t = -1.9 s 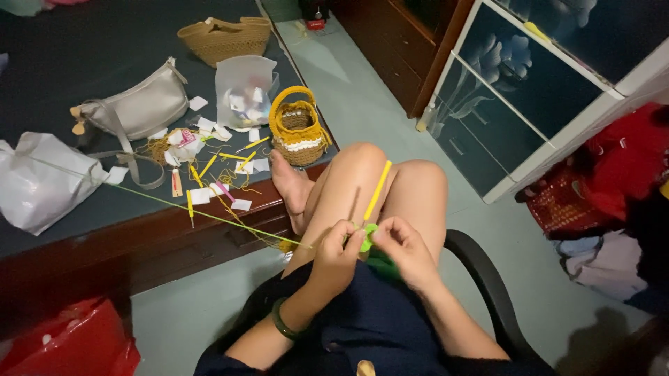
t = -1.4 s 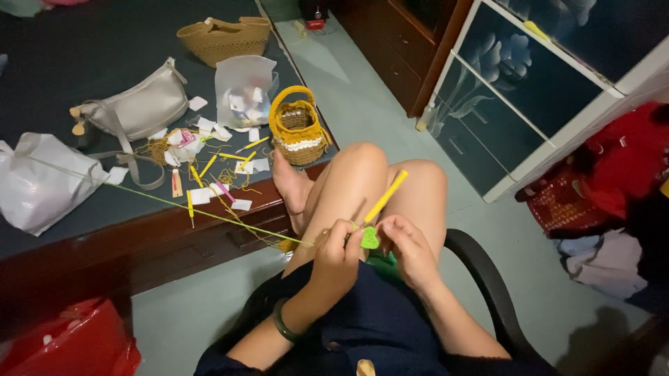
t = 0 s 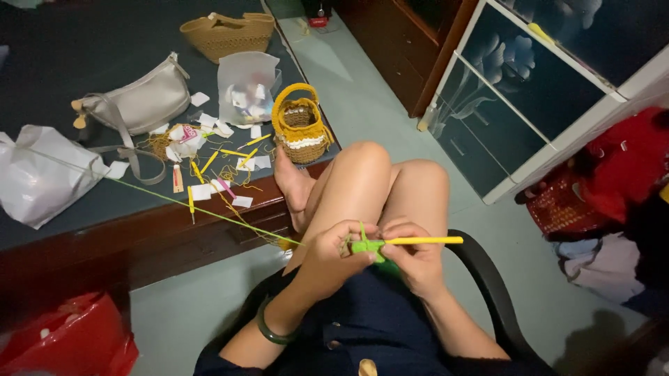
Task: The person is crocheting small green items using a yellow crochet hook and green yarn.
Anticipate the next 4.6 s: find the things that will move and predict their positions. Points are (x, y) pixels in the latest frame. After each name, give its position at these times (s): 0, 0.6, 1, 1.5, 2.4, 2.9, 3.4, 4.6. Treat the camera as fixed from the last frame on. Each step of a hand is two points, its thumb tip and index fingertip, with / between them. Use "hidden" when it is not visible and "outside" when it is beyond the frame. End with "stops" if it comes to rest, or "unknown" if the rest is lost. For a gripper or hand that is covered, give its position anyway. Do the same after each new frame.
yellow crochet hook: (416, 240) (417, 302) (436, 251) (422, 248) (436, 273) (411, 317) (425, 304) (434, 258)
small green crochet piece: (367, 250) (361, 265) (380, 257) (370, 258) (360, 252) (367, 255) (365, 259) (352, 261)
green yarn strand: (197, 209) (183, 213) (184, 213) (184, 209) (187, 209) (183, 209) (182, 210) (178, 212)
left hand: (380, 259)/(376, 230) (375, 281)/(384, 252) (366, 273)/(370, 245) (361, 255)/(367, 233) (353, 249)/(356, 224) (365, 256)/(365, 237) (364, 257)/(361, 220) (358, 269)/(370, 230)
right hand: (380, 245)/(385, 236) (390, 280)/(377, 272) (401, 254)/(404, 243) (390, 253)/(389, 242) (393, 263)/(398, 263) (388, 289)/(380, 278) (394, 284)/(385, 283) (402, 263)/(400, 257)

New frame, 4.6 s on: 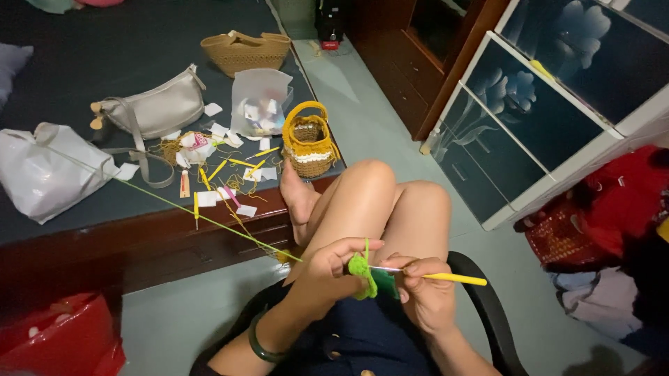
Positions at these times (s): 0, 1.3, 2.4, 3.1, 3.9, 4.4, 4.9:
yellow crochet hook: (443, 277) (435, 255) (421, 259) (404, 231) (386, 266) (373, 251) (398, 237)
small green crochet piece: (362, 276) (370, 267) (382, 270) (380, 258) (372, 273) (364, 268) (368, 257)
green yarn strand: (199, 216) (202, 214) (209, 215) (213, 216) (208, 223) (206, 214) (203, 218)
left hand: (367, 283)/(381, 246) (375, 277)/(384, 255) (378, 261)/(368, 269) (372, 248)/(378, 253) (357, 259)/(372, 249) (357, 252)/(373, 246) (357, 248)/(363, 253)
right hand: (412, 280)/(410, 274) (417, 260)/(413, 255) (394, 258)/(391, 252) (389, 245)/(387, 251) (384, 276)/(374, 289) (368, 286)/(354, 286) (381, 250)/(385, 250)

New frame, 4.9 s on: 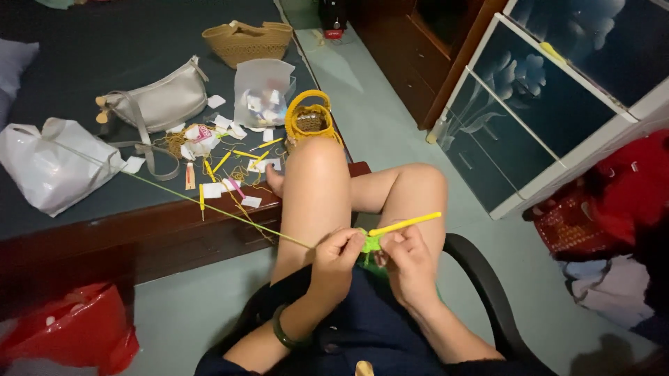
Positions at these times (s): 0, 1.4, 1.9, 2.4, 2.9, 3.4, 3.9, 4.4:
yellow crochet hook: (401, 225) (412, 239) (412, 241) (415, 242) (415, 246) (412, 241) (409, 237) (408, 230)
small green crochet piece: (371, 244) (380, 255) (379, 259) (385, 258) (383, 261) (382, 259) stops
left hand: (360, 235)/(366, 241) (366, 242)/(372, 253) (370, 242)/(370, 257) (373, 241)/(374, 257) (370, 244)/(371, 257) stops
right hand: (384, 238)/(388, 237) (386, 252)/(380, 246) (390, 247)/(380, 247) (392, 246)/(388, 249) (384, 262)/(383, 258) (379, 257)/(382, 254) (397, 247)/(389, 256) (388, 244)/(386, 255)

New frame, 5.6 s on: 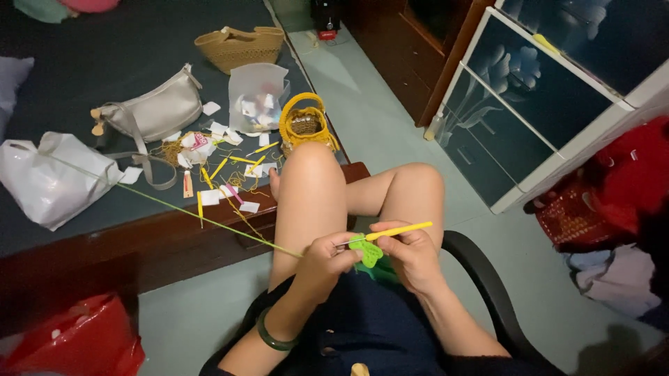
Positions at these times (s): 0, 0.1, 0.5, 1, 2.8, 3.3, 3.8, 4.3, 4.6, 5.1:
yellow crochet hook: (393, 232) (393, 232) (398, 239) (407, 242) hidden hidden (535, 143) (433, 213) (435, 248) (406, 275)
small green crochet piece: (366, 251) (365, 250) (360, 246) (374, 249) hidden hidden (529, 165) (397, 235) (394, 267) (364, 271)
green yarn strand: (204, 219) (204, 220) (203, 218) (204, 219) (356, 143) (319, 48) (289, 225) (191, 234) (196, 242) (191, 238)
left hand: (365, 252)/(368, 241) (363, 252)/(368, 242) (363, 249)/(357, 247) (360, 245)/(366, 264) (129, 170)/(150, 113) (137, 16)/(141, 30) (108, 74)/(123, 41) (366, 257)/(363, 250) (353, 268)/(374, 265) (360, 267)/(364, 245)

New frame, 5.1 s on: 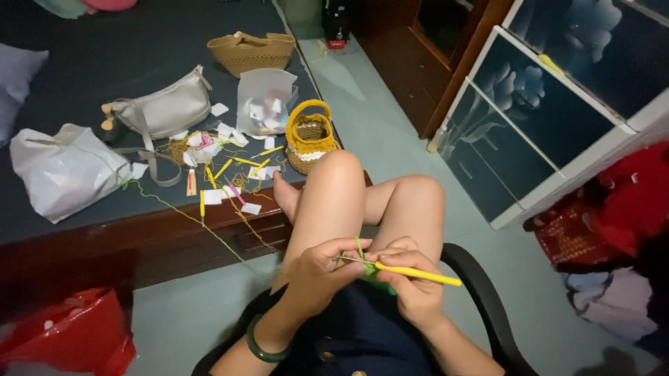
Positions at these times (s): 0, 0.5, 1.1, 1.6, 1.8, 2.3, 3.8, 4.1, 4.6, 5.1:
yellow crochet hook: (412, 273) (411, 286) (411, 307) (418, 278) (420, 273) (425, 259) (419, 293) (419, 283) (422, 283) (425, 274)
left hand: (365, 264)/(369, 243) (356, 259)/(361, 235) (367, 268)/(359, 229) (360, 260)/(349, 221) (358, 258)/(349, 220) (357, 255)/(349, 220) (370, 274)/(370, 240) (366, 268)/(368, 239) (369, 267)/(365, 234) (359, 261)/(356, 267)
right hand: (382, 274)/(382, 262) (376, 276)/(372, 268) (382, 281)/(378, 276) (395, 274)/(393, 260) (394, 268)/(391, 258) (404, 256)/(398, 248) (381, 271)/(382, 267) (382, 276)/(382, 267) (385, 276)/(387, 267) (395, 268)/(395, 262)

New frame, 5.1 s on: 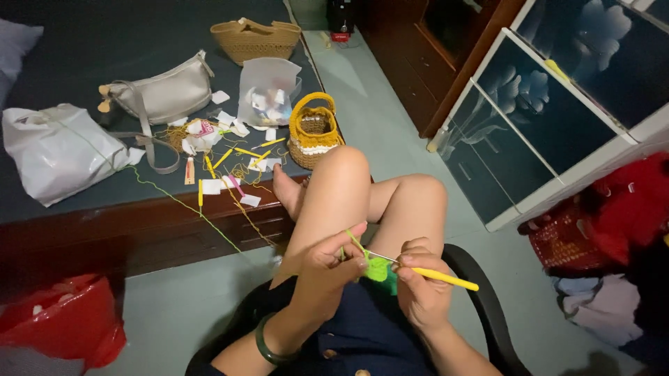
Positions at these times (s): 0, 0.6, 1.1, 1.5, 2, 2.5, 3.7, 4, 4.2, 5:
yellow crochet hook: (435, 275) (439, 268) (428, 296) (431, 278) (438, 274) (430, 259) (434, 280) (438, 273) stops
small green crochet piece: (376, 269) (366, 274) (377, 269) (377, 269) (363, 276) (368, 265) (361, 277) (356, 279) (353, 282) (349, 281)
left hand: (367, 259)/(364, 265) (359, 254)/(355, 266) (372, 262)/(368, 226) (371, 260)/(371, 227) (355, 263)/(351, 269) (368, 264)/(377, 258) (367, 265)/(358, 274) (360, 264)/(358, 272) (361, 265)/(373, 235) (358, 262)/(371, 236)
right hand: (404, 268)/(405, 262) (406, 267)/(403, 260) (390, 273)/(390, 269) (398, 270)/(398, 262) (406, 271)/(403, 264) (410, 259)/(403, 254) (403, 272)/(403, 265) (409, 270)/(406, 263) (412, 267)/(407, 260) (407, 271)/(403, 264)

